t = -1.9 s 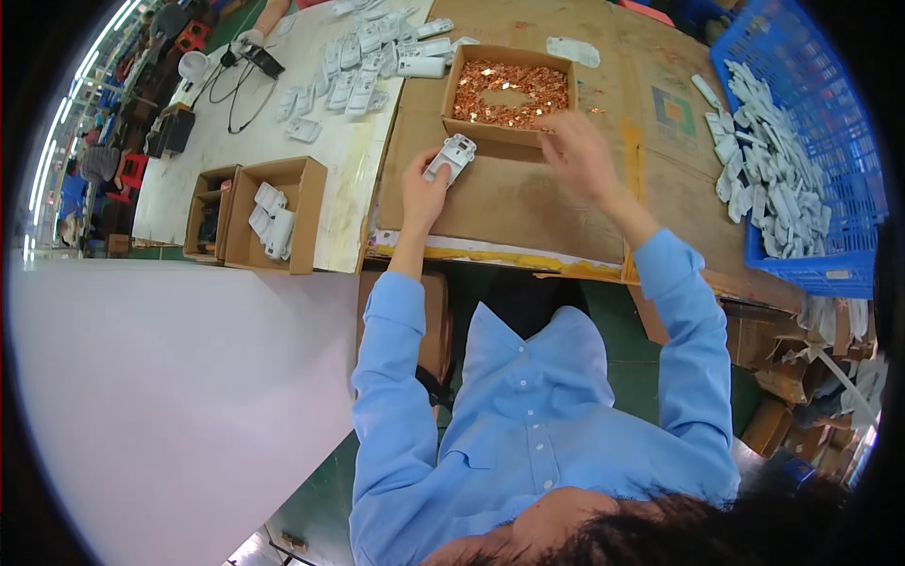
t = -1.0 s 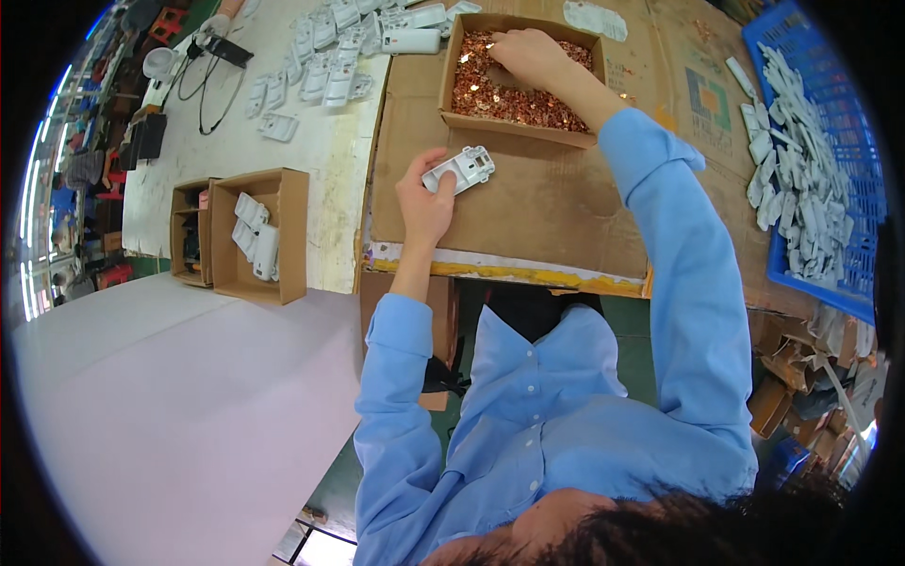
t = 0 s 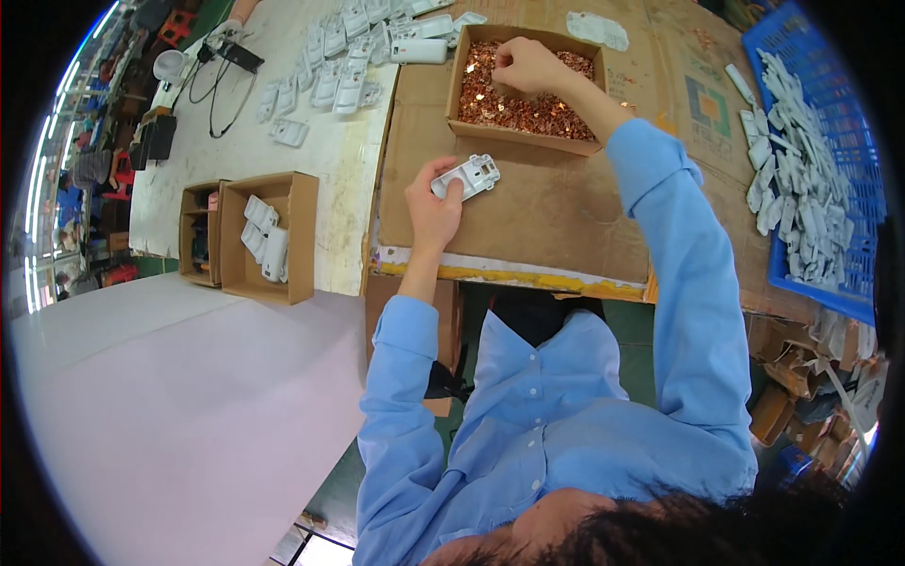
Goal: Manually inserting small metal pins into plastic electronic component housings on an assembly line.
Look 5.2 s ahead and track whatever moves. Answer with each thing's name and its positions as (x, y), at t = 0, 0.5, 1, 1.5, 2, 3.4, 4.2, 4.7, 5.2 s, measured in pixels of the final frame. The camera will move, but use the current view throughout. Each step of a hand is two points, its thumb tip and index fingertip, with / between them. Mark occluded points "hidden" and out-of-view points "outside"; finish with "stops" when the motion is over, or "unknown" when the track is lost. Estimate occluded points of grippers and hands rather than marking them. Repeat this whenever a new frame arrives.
white plastic housing: (467, 178) (462, 176) (466, 168) (599, 292) (604, 315) (608, 329) (598, 327) (550, 271) hidden
left hand: (454, 179)/(453, 163) (450, 177)/(449, 160) (464, 180)/(451, 161) (613, 302)/(610, 269) (606, 318)/(609, 285) (610, 323)/(618, 309) (600, 325)/(609, 307) (543, 286)/(539, 273) (253, 133)/(255, 137)
right hand: (495, 76)/(506, 75) (529, 52)/(542, 52) (654, 211)/(648, 200) (650, 310)/(648, 300) (618, 314)/(620, 308) (617, 322)/(633, 321) (612, 328)/(627, 320) (604, 269)/(611, 257) (640, 208)/(639, 206)

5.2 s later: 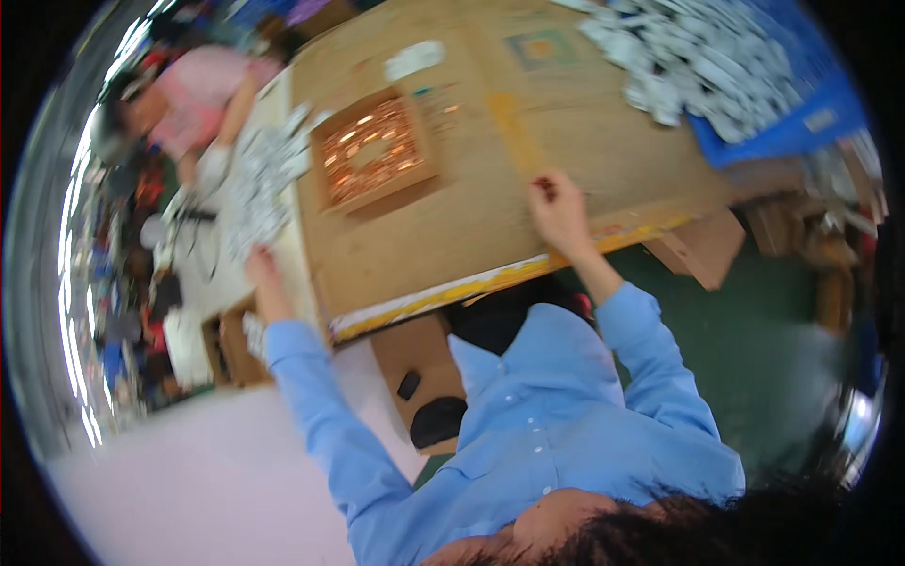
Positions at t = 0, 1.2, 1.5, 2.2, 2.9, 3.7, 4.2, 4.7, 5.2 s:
white plastic housing: hidden (561, 110) (410, 235) (374, 234) (373, 235) (372, 231) (489, 279) (498, 296) (502, 299)
left hand: (229, 267)/(232, 269) (370, 223)/(367, 216) (436, 256)/(396, 217) (389, 240)/(373, 219) (387, 237)/(377, 224) (375, 238)/(381, 214) (455, 266)/(501, 256) (478, 287)/(506, 260) (496, 296)/(506, 270)
right hand: (519, 186)/(519, 184) (570, 116)/(576, 113) (413, 233)/(422, 223) (403, 116)/(397, 114) (400, 124)/(396, 124) (450, 210)/(455, 206) (495, 270)/(495, 267) (504, 281)/(506, 272) (506, 289)/(516, 273)

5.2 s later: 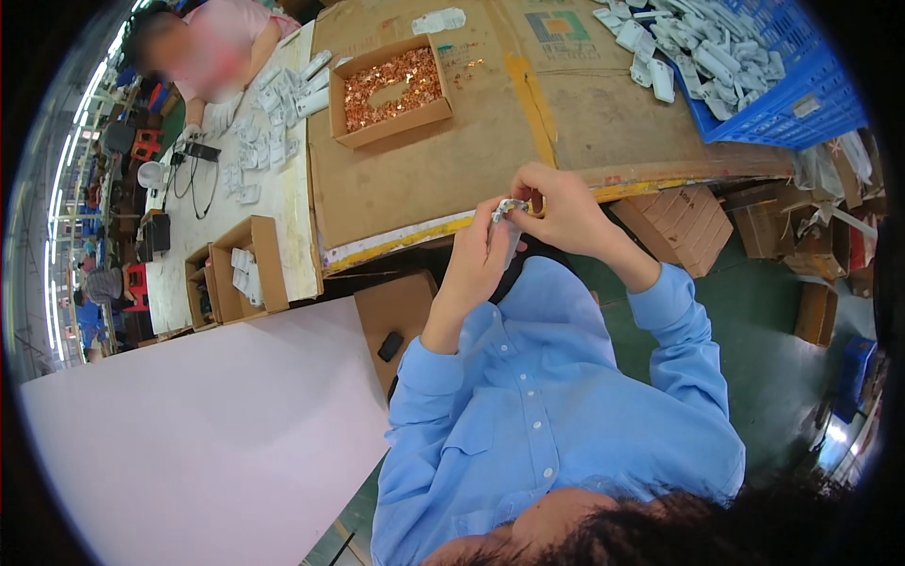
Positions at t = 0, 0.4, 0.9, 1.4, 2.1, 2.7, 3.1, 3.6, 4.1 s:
white plastic housing: (508, 224) (504, 227) (504, 230) (504, 229) (497, 229) (454, 214) hidden hidden hidden
white plastic housing: (662, 81) (662, 81) (662, 81) (662, 81) (662, 81) (662, 81) (662, 81) (664, 80) (558, 82)
left hand: (502, 220)/(512, 199) (500, 223)/(511, 210) (500, 223)/(511, 211) (505, 226)/(512, 210) (499, 229)/(507, 212) (446, 218)/(440, 199) (267, 182)/(259, 189) (304, 166)/(292, 161) (385, 169)/(387, 168)
right hand: (513, 212)/(522, 199) (511, 219)/(518, 209) (510, 223)/(517, 212) (512, 223)/(518, 209) (509, 226)/(513, 209) (543, 167)/(546, 151) (643, 97)/(657, 81) (658, 102)/(665, 86) (589, 93)/(583, 87)

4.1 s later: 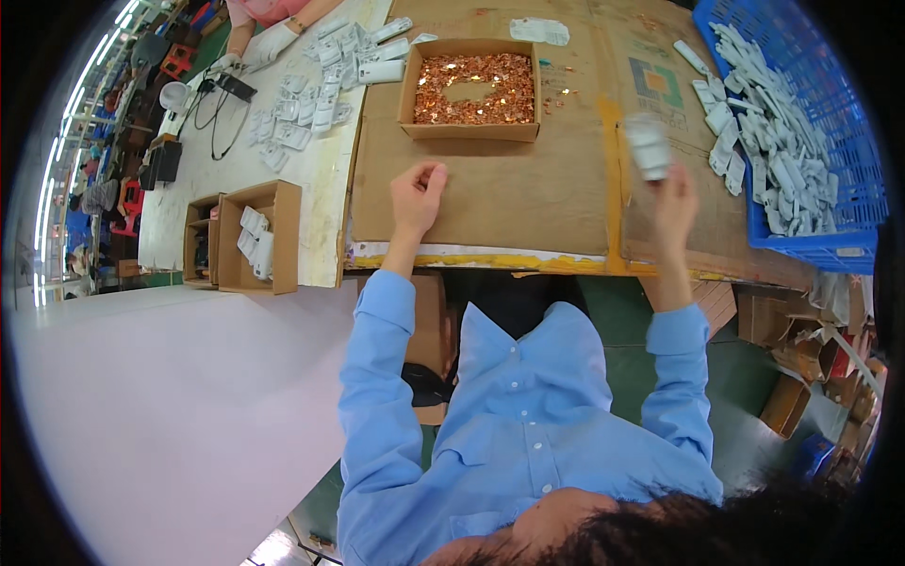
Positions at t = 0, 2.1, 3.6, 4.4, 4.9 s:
white plastic housing: (648, 147) (420, 174) (467, 203) (535, 275) (557, 286)
left hand: (441, 170)/(441, 169) (425, 162)/(421, 163) (460, 178)/(464, 179) (542, 260)/(536, 244) (553, 290)/(558, 253)
right hand: (669, 166)/(663, 156) (495, 83)/(501, 72) (606, 192)/(607, 192) (589, 234)/(587, 232) (562, 281)/(562, 276)

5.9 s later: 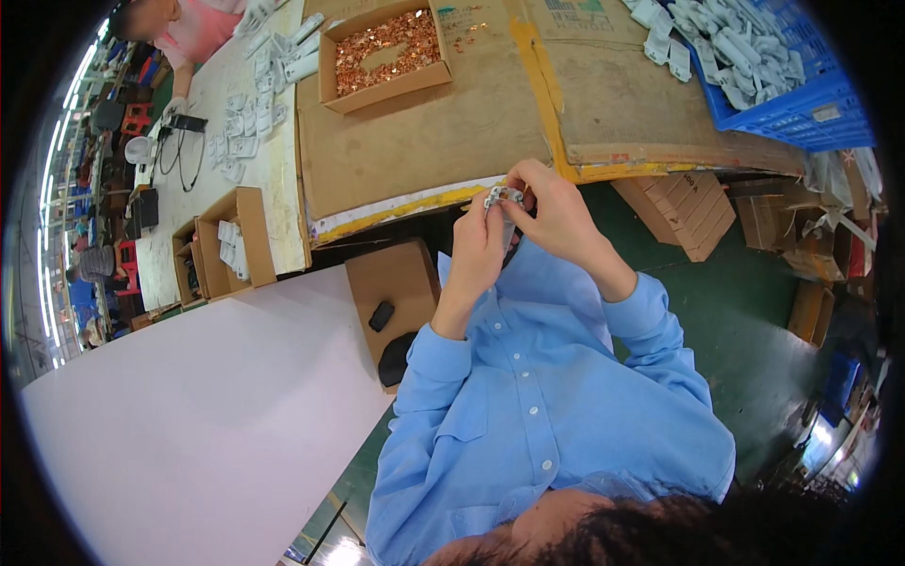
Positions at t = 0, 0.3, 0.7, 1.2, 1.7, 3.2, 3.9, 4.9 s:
white plastic housing: (502, 209) (504, 211) (508, 212) (502, 210) (506, 210) (508, 212) (460, 191) hidden
left hand: (497, 205)/(506, 193) (500, 206)/(509, 195) (500, 208)/(511, 197) (504, 208)/(510, 196) (507, 211)/(512, 193) (509, 213)/(515, 195) (462, 203)/(454, 192) (344, 131)/(338, 131)
right hand: (507, 202)/(515, 190) (510, 201)/(518, 190) (512, 202)/(520, 190) (512, 205)/(519, 189) (515, 206)/(521, 190) (517, 209)/(525, 196) (528, 153)/(529, 139) (638, 41)/(654, 35)

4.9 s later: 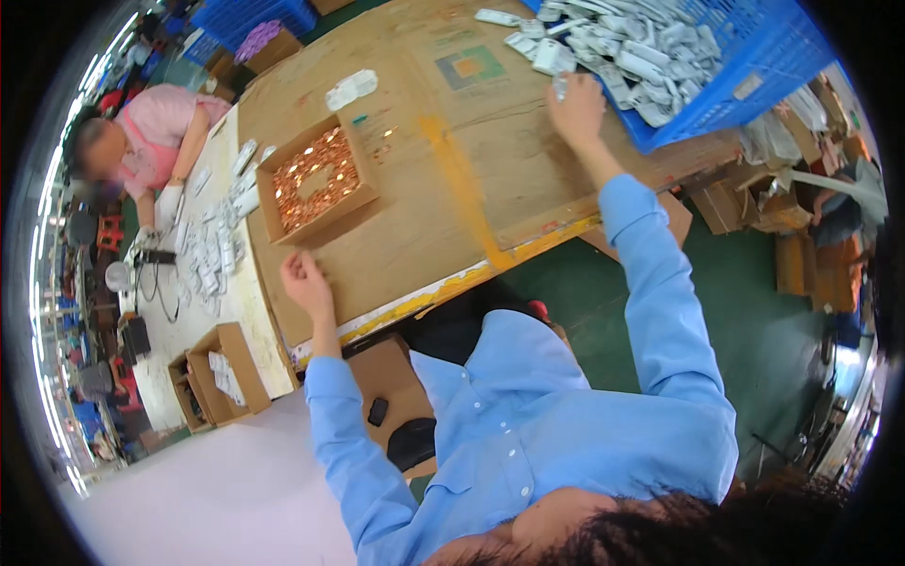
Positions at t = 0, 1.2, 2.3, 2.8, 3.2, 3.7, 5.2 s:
white plastic housing: (560, 88) (352, 248) (346, 246) (339, 241) (326, 244) (418, 278) (452, 304)
left hand: (301, 252)/(296, 252) (362, 250)/(351, 241) (358, 250)/(355, 246) (353, 244)/(351, 238) (344, 247)/(328, 232) (433, 296)/(420, 263) (449, 299)/(462, 290)
right hand: (550, 90)/(564, 76) (333, 207)/(342, 203) (328, 152)/(329, 147) (427, 174)/(428, 176) (447, 186)/(447, 181) (453, 187)/(450, 184) (457, 295)/(464, 283)

